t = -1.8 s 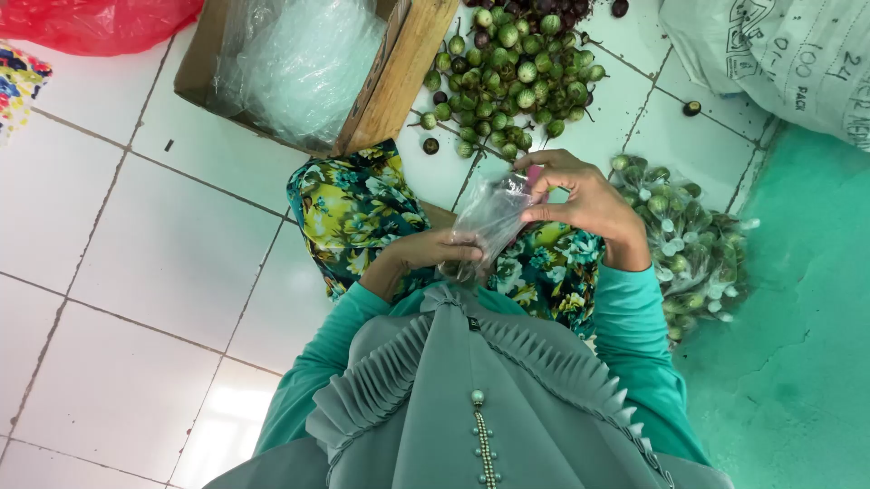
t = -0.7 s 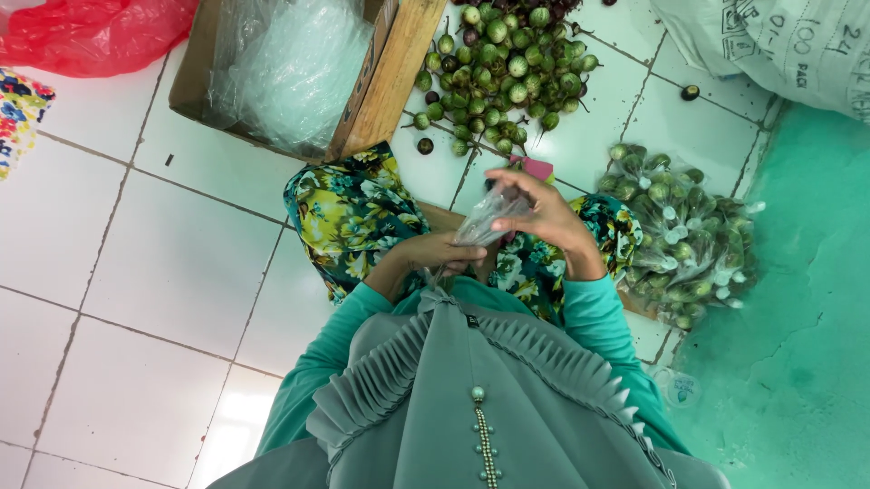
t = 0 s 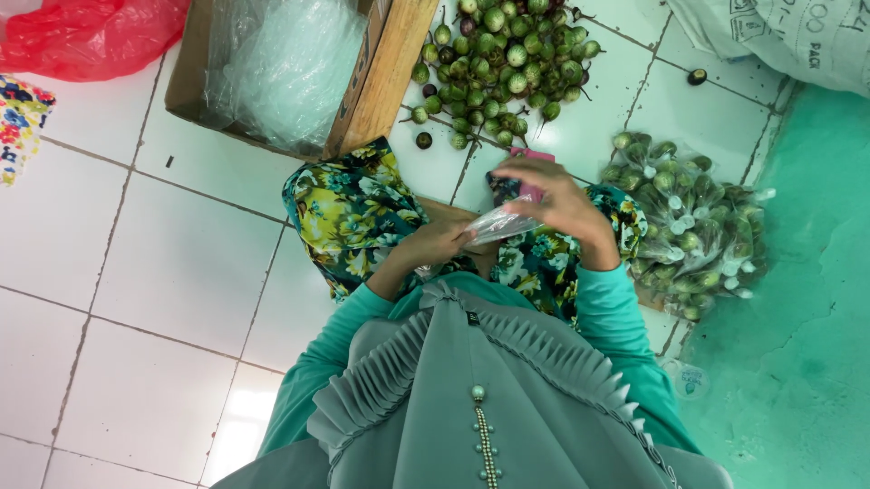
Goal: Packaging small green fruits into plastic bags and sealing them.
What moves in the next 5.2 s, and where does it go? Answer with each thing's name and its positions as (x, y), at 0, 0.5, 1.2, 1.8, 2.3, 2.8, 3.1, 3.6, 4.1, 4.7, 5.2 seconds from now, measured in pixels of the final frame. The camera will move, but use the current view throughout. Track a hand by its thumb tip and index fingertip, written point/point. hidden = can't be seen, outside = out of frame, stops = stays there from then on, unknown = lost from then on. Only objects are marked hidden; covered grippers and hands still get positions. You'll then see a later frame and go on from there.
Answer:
clear plastic bag of green fruits: (484, 231) (485, 217) (476, 217) (474, 220) (457, 237) (460, 224) (461, 230) (455, 222) (472, 233) (463, 232) (463, 221)
left hand: (480, 234)/(477, 236) (470, 224)/(463, 242) (466, 225)/(463, 245) (468, 224)/(464, 245) (469, 245)/(461, 249) (464, 224)/(460, 244) (475, 239)/(473, 229) (460, 212)/(460, 232) (480, 234)/(481, 228) (465, 218)/(456, 244) (467, 210)/(468, 173)
right hand: (503, 207)/(490, 177) (521, 181)/(509, 177) (504, 200)/(506, 188) (509, 197)/(519, 195) (482, 236)/(491, 235) (489, 218)/(480, 188) (490, 229)/(496, 235) (491, 240)/(474, 222) (494, 224)/(494, 241) (494, 228)/(488, 222) (473, 203)/(468, 191)

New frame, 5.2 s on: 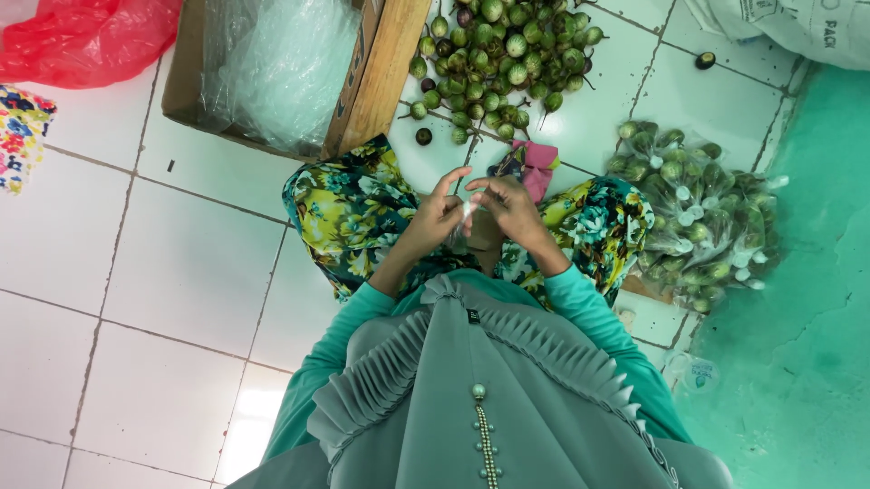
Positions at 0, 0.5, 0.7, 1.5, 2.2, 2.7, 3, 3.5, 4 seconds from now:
clear plastic bag of green fruits: (465, 217) (461, 207) (465, 211) (465, 207) (472, 214) (481, 209) (507, 220) (574, 244) (680, 204)
left hand: (469, 206)/(469, 169) (460, 199)/(460, 194) (471, 211)/(464, 205) (462, 190)/(461, 187) (472, 205)/(476, 194) (489, 201)/(486, 191) (533, 203)/(539, 198) (636, 234)/(646, 232) (682, 208)/(726, 196)
right hand: (474, 199)/(469, 186) (467, 206)/(464, 201) (470, 206)/(464, 207) (477, 204)/(492, 169) (482, 199)/(483, 192) (502, 199)/(494, 189) (532, 212)/(535, 187) (626, 244)/(635, 240) (747, 231)/(753, 236)

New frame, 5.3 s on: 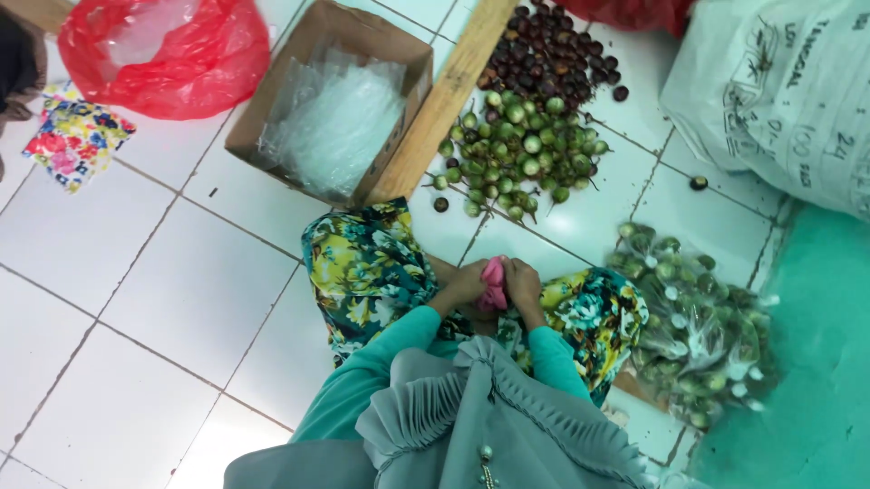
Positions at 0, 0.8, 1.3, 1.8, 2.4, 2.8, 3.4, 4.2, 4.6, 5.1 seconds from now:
pink patterned cloth: (493, 284) hidden hidden hidden (458, 259) (493, 273) (593, 222) (598, 222) (555, 230) (567, 232)
clear plastic bag: hidden hidden hidden (294, 122) (377, 133) (437, 222) (434, 206) stops
small green fruit: hidden hidden hidden hidden hidden hidden hidden (530, 143) (540, 181) (554, 236)
left hand: (490, 279)/(496, 265) (321, 146)/(321, 132) (317, 134)/(299, 120) (299, 125)/(290, 117) (369, 170)/(370, 162) (414, 229)/(413, 221) (521, 147)/(521, 138) (532, 155)/(524, 133) (536, 246)/(529, 229) (555, 253)/(553, 228)
right hand: (500, 254)/(505, 273) (341, 142)/(341, 140) (354, 156)/(345, 149) (341, 148)/(337, 143) (427, 169)/(429, 165) (469, 285)/(476, 261) (617, 227)/(623, 244) (618, 222)/(599, 208) (542, 226)/(543, 229) (567, 231)/(560, 229)

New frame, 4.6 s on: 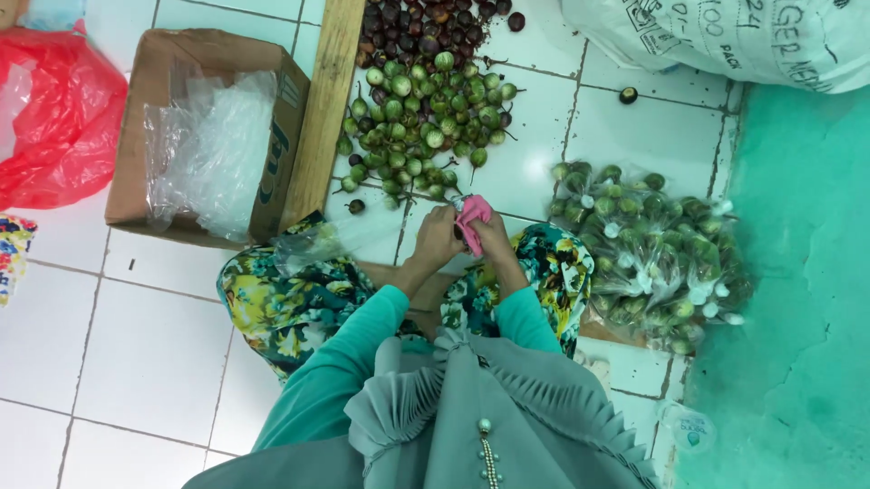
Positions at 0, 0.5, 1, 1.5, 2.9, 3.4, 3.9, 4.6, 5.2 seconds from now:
pink patterned cloth: (473, 221) (493, 215) (454, 236) (463, 240) (458, 237) (458, 237) (458, 237) (459, 238) (469, 235)
clear plastic bag: (333, 240) (333, 240) (333, 240) (333, 240) (357, 243) (396, 259) (400, 263) (355, 205) (382, 204)
small green fruit: (445, 171) (472, 226) (448, 227) (427, 228) (423, 235) (426, 233) (408, 238) (375, 233) (354, 229)
left hand: (470, 235)/(457, 220) (477, 248)/(468, 221) (453, 223)/(460, 227) (428, 240)/(416, 222) (411, 247)/(409, 245) (406, 251)/(408, 246) (389, 251)/(391, 247) (331, 222)/(335, 220) (467, 117)/(477, 117)
right hand: (465, 217)/(468, 219) (499, 209)/(492, 208) (459, 225)/(466, 206) (463, 220)/(485, 202) (417, 239)/(417, 227) (417, 242)/(413, 227) (401, 240)/(396, 225) (457, 212)/(456, 196) (482, 217)/(468, 214)

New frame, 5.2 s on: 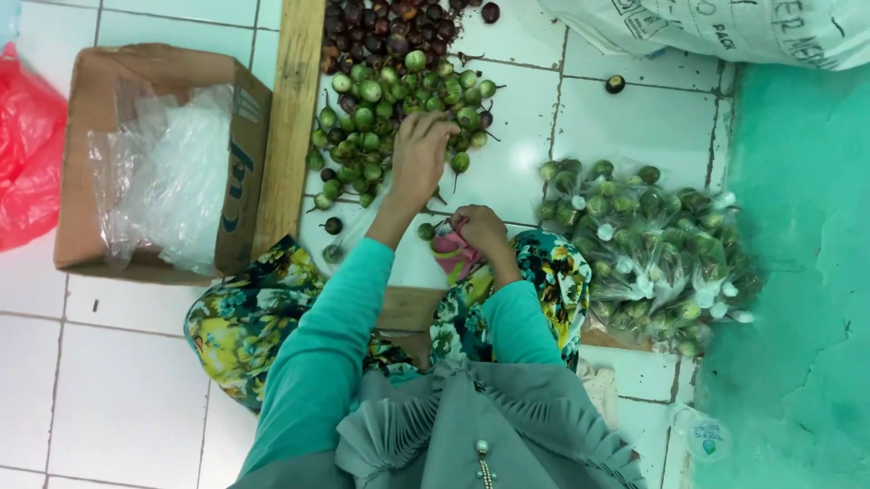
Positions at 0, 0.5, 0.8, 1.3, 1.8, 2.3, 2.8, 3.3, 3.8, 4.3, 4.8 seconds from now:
pink patterned cloth: (455, 249) (461, 240) (475, 231) (478, 228) (478, 235) (435, 249) (465, 244) (453, 239) (443, 256) stops
clear plastic bag: (353, 228) (353, 228) (353, 228) (353, 228) (353, 228) (353, 228) (353, 228) (353, 228) (381, 194) (338, 247) (303, 290)
small green fruit: (333, 254) (333, 254) (333, 254) (333, 254) (333, 254) (333, 254) (333, 254) (333, 254) (336, 260) (338, 266) (341, 273)
small green fruit: hidden hidden hidden hidden (448, 237) (461, 244) (476, 252) (464, 231) (459, 216) (370, 214) hidden
left hand: (441, 131)/(453, 130) (458, 117)/(473, 105) (466, 104)/(473, 80) (471, 240)/(467, 229) (443, 242)/(445, 242) (439, 235)/(443, 236) (475, 268)/(463, 244) (442, 239)/(437, 221) (395, 192)/(392, 187) (348, 243)/(347, 239) (305, 275)/(307, 273)
right hand: (468, 229)/(453, 227) (465, 224)/(450, 225) (467, 213)/(470, 208) (460, 218)/(466, 212) (495, 198)/(485, 208) (433, 253)/(437, 226) (472, 224)/(473, 224) (467, 219)/(461, 216) (469, 218)/(472, 225) (350, 224)/(362, 224) (292, 274)/(332, 279)

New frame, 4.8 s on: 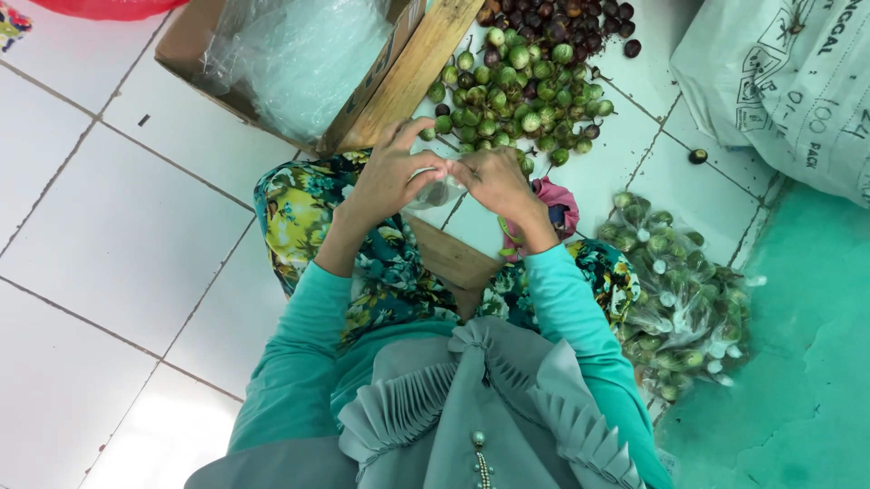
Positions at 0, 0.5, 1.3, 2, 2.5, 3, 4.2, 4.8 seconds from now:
pink patterned cloth: (546, 215) (546, 215) (546, 215) (546, 215) (546, 218) (558, 218) (581, 255) (570, 215)
clear plastic bag: (438, 183) (447, 166) (457, 167) (461, 158) (475, 117) stops
small green fruit: (434, 194) (440, 188) (437, 193) (433, 184) (433, 170) stops
small dark purple fruit: (426, 151) (426, 151) (426, 151) (427, 158) (420, 153) (470, 187) (518, 256) (480, 202)
left hand: (442, 171)/(443, 171) (455, 209)/(436, 156) (464, 204)/(450, 185) (412, 172)/(423, 151) (423, 159)/(422, 149) (465, 178)/(467, 183) (522, 258)/(512, 228) (482, 198)/(464, 168)
right hand: (442, 162)/(464, 187) (457, 179)/(466, 183) (456, 175)/(465, 180) (511, 143)/(504, 132) (529, 226)/(535, 200) (563, 225)/(566, 200) (612, 220)/(599, 223) (505, 182)/(499, 174)

